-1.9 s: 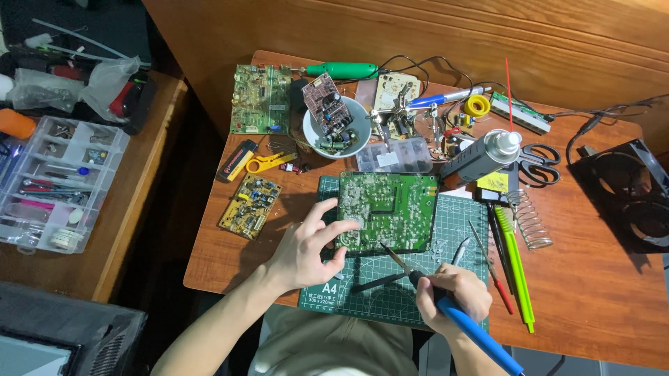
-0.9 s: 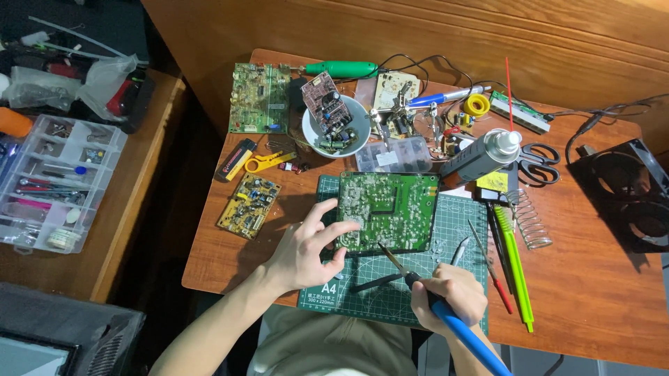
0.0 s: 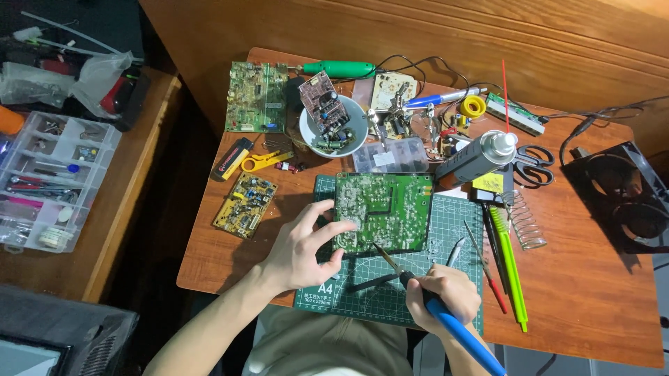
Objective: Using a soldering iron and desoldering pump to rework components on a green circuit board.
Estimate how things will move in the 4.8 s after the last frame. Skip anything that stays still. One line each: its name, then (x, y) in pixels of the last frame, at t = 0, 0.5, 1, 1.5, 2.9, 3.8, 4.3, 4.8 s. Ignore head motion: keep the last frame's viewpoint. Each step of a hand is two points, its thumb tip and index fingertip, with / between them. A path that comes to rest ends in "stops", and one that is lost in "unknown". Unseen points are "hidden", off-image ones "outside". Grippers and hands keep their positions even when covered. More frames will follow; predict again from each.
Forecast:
right hand: (411, 280)/(415, 290) (413, 280)/(417, 291) (416, 279)/(420, 291) (421, 277)/(427, 291) (421, 284)/(428, 287) (422, 284)/(429, 287) (417, 282)/(424, 285) (423, 282)/(429, 287)

